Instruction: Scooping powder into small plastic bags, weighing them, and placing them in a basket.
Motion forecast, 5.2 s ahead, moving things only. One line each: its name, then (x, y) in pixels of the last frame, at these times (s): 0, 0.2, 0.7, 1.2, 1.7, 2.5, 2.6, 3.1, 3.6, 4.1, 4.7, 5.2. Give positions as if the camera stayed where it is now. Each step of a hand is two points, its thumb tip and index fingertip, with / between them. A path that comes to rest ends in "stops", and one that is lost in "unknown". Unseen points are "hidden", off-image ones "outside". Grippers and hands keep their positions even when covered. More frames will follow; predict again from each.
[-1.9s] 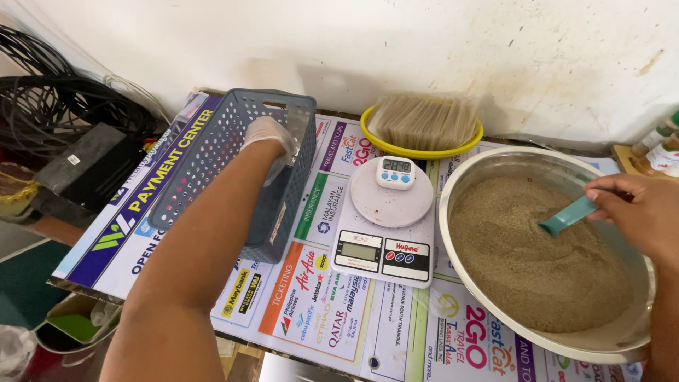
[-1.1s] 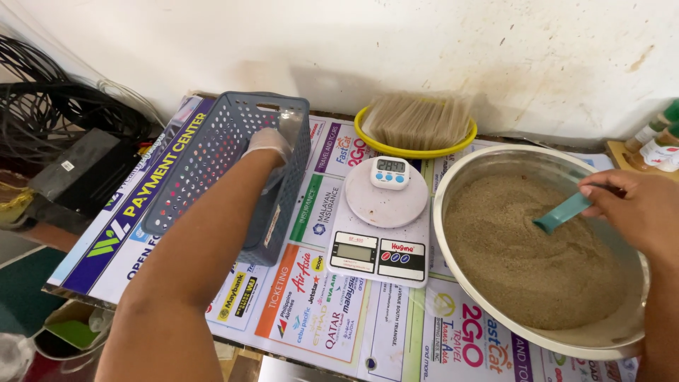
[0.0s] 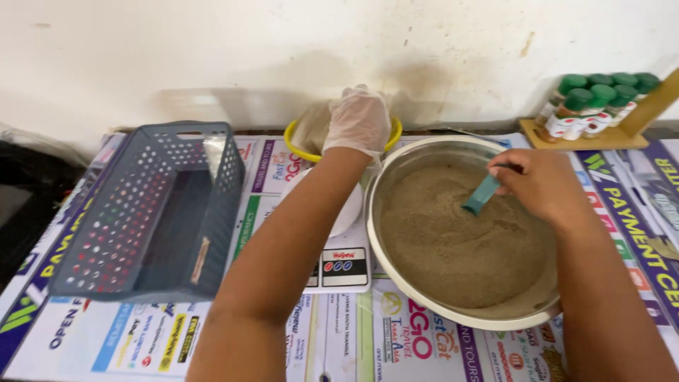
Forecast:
teal measuring scoop: (483, 192) (482, 191) (481, 192) (478, 190) (481, 185) (517, 159) (514, 164) (503, 175) (462, 182) (457, 185) (464, 184) (534, 156)
small clear plastic bag: hidden hidden (382, 109) (418, 151) (427, 188) (429, 194) (430, 194) (433, 200) (438, 189) (436, 194) (436, 196) (430, 187)
left hand: (381, 110)/(376, 111) (395, 143)/(393, 99) (377, 114)/(373, 113) (408, 154)/(405, 144) (417, 196)/(416, 192) (425, 195)/(422, 194) (426, 195)/(423, 195) (427, 202)/(427, 200) (434, 204)/(435, 175) (425, 214)/(433, 160) (431, 214)/(433, 168) (427, 211)/(420, 163)
right hand: (495, 169)/(489, 175) (494, 169)/(487, 174) (492, 170)/(484, 167) (485, 175)/(477, 168) (488, 180)/(482, 178) (552, 155)/(560, 148) (550, 158)/(557, 154) (532, 168)/(537, 160) (489, 163)/(485, 158) (482, 175)/(482, 167) (491, 178)/(488, 167) (575, 134)/(571, 137)

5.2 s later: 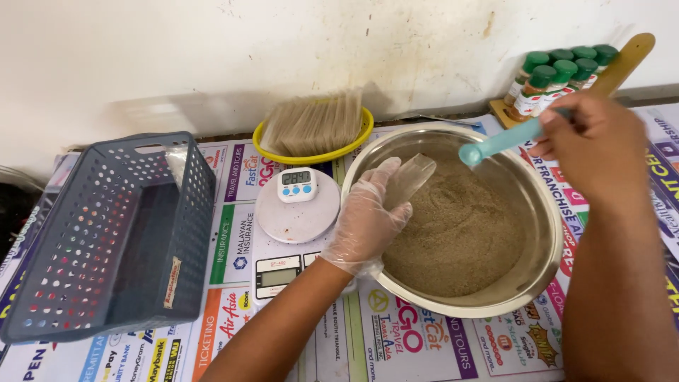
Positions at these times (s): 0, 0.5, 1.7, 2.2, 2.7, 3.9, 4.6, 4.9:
teal measuring scoop: (508, 139) (473, 172) (486, 143) (474, 144) (444, 157) (455, 182) stops
small clear plastic bag: (408, 180) (407, 182) (409, 181) (412, 182) (404, 181) (385, 164) (399, 172) (398, 171)
left hand: (408, 205)/(396, 157) (409, 205)/(398, 161) (410, 208)/(396, 163) (409, 212)/(396, 164) (408, 210)/(400, 163) (397, 203)/(403, 178) (407, 202)/(409, 190) (399, 204)/(407, 182)
right hand: (547, 114)/(543, 117) (495, 161)/(490, 164) (525, 134)/(512, 130) (516, 132)/(504, 124) (498, 141)/(491, 136) (462, 159)/(456, 158) stops

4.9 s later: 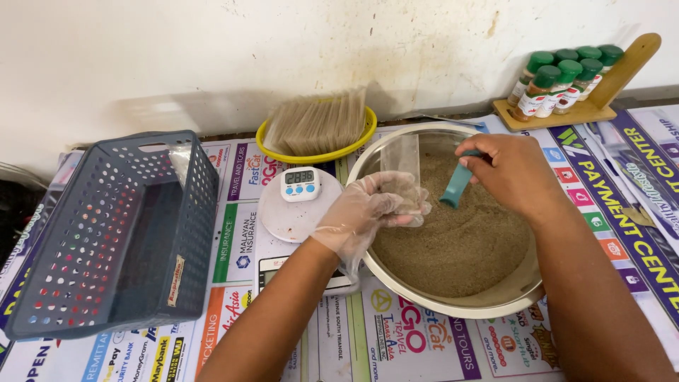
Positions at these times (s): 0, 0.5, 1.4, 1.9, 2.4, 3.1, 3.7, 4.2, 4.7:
small clear plastic bag: (401, 172) (400, 175) (398, 174) (401, 170) (411, 177) (408, 178) (419, 185) (424, 193) (282, 167)
left hand: (402, 205)/(410, 183) (408, 201)/(409, 186) (407, 203)/(404, 174) (403, 192)/(409, 183) (416, 198)/(410, 192) (413, 198)/(409, 190) (420, 212)/(419, 199) (421, 207)/(420, 202) (309, 155)/(310, 165)

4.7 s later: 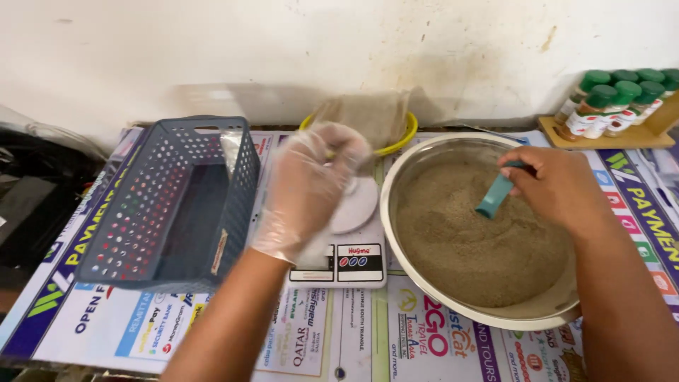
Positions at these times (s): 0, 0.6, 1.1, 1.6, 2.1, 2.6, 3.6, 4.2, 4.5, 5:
teal measuring scoop: (495, 194) (494, 194) (494, 195) (493, 194) (494, 195) (493, 194) (498, 193) (498, 193) (499, 193) (518, 184)
small clear plastic bag: (337, 154) (211, 157) (224, 157) (228, 156) (228, 149) (229, 153) (235, 146) stops
small clear plastic bag: hidden hidden hidden hidden hidden hidden hidden (401, 108) (455, 171) (457, 180)
left hand: (364, 146)/(363, 155) (197, 177)/(200, 170) (219, 182)/(228, 177) (204, 174)/(207, 164) (226, 170)/(228, 185) (207, 184)/(204, 177) (395, 116)/(384, 100) (407, 114)/(402, 117) (443, 185)/(444, 156) (441, 197)/(435, 194)
right hand: (506, 170)/(499, 170) (508, 170)/(499, 166) (508, 170)/(500, 168) (507, 169)/(500, 167) (509, 170)/(502, 168) (507, 170)/(499, 168) (506, 172)/(498, 163) (506, 171)/(496, 162) (509, 172)/(499, 164) (538, 172)/(527, 170)

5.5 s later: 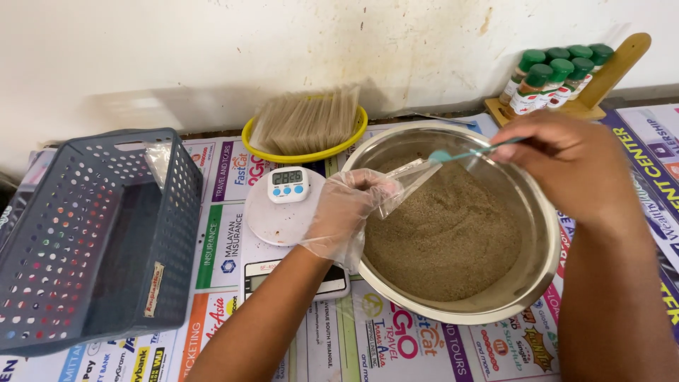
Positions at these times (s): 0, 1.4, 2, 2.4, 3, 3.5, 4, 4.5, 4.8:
teal measuring scoop: (472, 153) (437, 171) (439, 170) (448, 170) (470, 166) (465, 172) (475, 158) (482, 140) (472, 146)
left hand: (397, 191)/(393, 189) (395, 186)/(406, 177) (424, 212)/(408, 159) (414, 209)/(406, 157) (407, 204)/(394, 154) stops
right hand: (502, 151)/(495, 142) (465, 152)/(452, 144) (472, 151)/(463, 142) (482, 156)/(474, 141) (500, 149)/(488, 147) (502, 153)/(488, 155) (513, 145)/(499, 144) (523, 132)/(507, 127) (520, 131)/(504, 130)

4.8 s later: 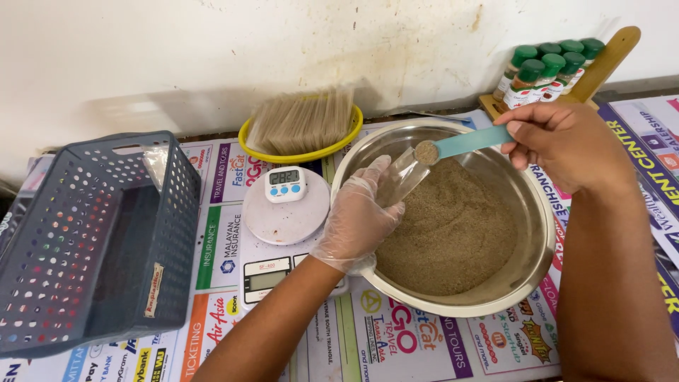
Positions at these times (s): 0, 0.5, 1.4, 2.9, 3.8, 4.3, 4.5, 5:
teal measuring scoop: (466, 142) (439, 152) (438, 176) (438, 173) (437, 173) (434, 174) (431, 176) (429, 171)
small clear plastic bag: (402, 177) (393, 175) (382, 163) (392, 165) (400, 178) (404, 178) (392, 169) (123, 133)
left hand: (401, 204)/(386, 154) (400, 199)/(389, 152) (392, 195)/(389, 168) (390, 179)/(400, 173) (404, 195)/(396, 180) (400, 184)/(400, 178) (378, 172)/(381, 179) (182, 143)/(176, 136)
right hand: (513, 127)/(497, 125) (493, 137)/(483, 134) (463, 154)/(449, 157) (455, 158)/(442, 159) (452, 158)/(442, 158) (451, 158)/(441, 157) (453, 157)/(440, 158) (452, 151)/(441, 152)

